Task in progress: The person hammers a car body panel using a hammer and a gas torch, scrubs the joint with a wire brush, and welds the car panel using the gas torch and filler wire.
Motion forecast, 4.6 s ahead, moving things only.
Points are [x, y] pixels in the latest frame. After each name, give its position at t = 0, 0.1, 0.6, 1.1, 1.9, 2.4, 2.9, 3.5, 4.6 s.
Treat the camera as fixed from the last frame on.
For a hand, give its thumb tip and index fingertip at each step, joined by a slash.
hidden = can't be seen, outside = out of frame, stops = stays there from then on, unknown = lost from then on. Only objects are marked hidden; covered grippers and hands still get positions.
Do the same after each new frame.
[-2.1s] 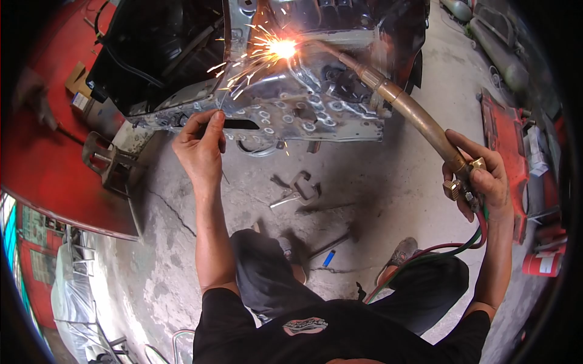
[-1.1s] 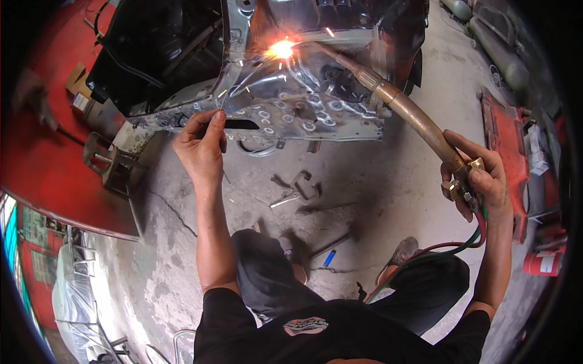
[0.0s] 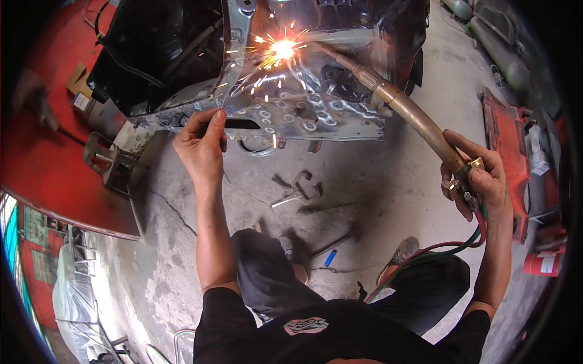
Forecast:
brass gas torch: [406, 109] [406, 109] [407, 110] [405, 109] [403, 109] [402, 109] [401, 109] [395, 122] [234, 224]
thin filler wire: [224, 102] [224, 102] [225, 101] [225, 101] [221, 103] [219, 109] [219, 120] [223, 147] [236, 232]
left hand: [222, 112]/[222, 111] [222, 112]/[222, 111] [222, 110]/[223, 109] [222, 111]/[223, 110] [219, 114]/[220, 113] [217, 121]/[217, 120] [218, 131]/[218, 130] [224, 170]/[228, 170] [225, 222]/[232, 216]

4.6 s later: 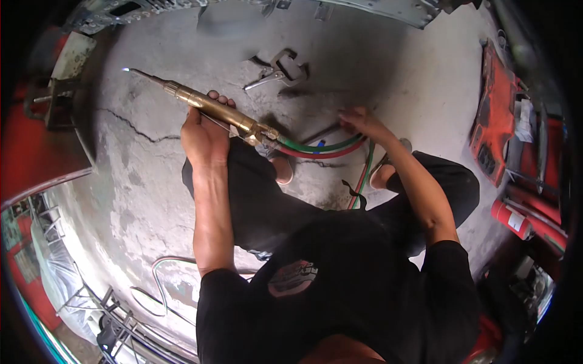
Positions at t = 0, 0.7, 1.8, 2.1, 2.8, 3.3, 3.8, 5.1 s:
brass gas torch: [210, 107] [223, 113] [186, 124] [200, 121] [208, 117] [207, 112] [219, 106] [247, 95]
wooden-handled wire brush: [314, 92] [314, 92] [238, 117] [255, 88] hidden hidden hidden hidden
left hand: [195, 107]/[206, 96] [212, 111]/[225, 104] [179, 129]/[193, 121] [191, 123]/[201, 116] [197, 115]/[208, 106] [194, 112]/[204, 101] [202, 107]/[217, 98] [224, 90]/[236, 86]
right hand: [338, 120]/[335, 112] [301, 115]/[301, 105] [241, 141]/[241, 134] [262, 106]/[262, 104] unknown

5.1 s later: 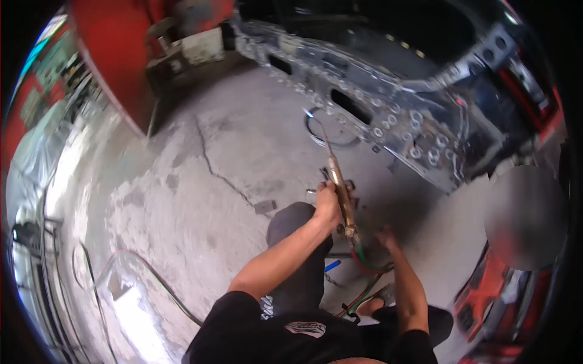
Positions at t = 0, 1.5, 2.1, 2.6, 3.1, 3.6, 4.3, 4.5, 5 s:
brass gas torch: [341, 193] [479, 209] [497, 210] [495, 208] [494, 208] [496, 204] [493, 194] stops
thin filler wire: hidden [371, 227] [388, 202] [368, 171] [378, 145] [417, 108] [408, 99] stops
left hand: [331, 181]/[339, 183] [375, 205]/[373, 210] [386, 216]/[386, 210] [373, 183]/[367, 168] [378, 152]/[371, 147] [415, 119]/[406, 114] [405, 108]/[399, 104] stops
right hand: [370, 227]/[372, 216] [469, 273]/[478, 235] [495, 262]/[494, 229] [495, 262]/[493, 230] [498, 259]/[492, 228] [505, 246]/[494, 220] [505, 236]/[491, 213] stops

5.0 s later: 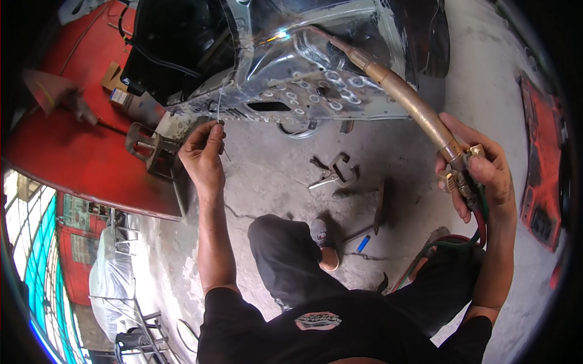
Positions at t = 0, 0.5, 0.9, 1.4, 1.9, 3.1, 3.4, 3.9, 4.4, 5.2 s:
right hand: [476, 160]/[443, 121] [477, 157]/[443, 120] [475, 155]/[442, 118] [478, 154]/[443, 117] [478, 152]/[443, 116] [477, 148]/[443, 114] stops

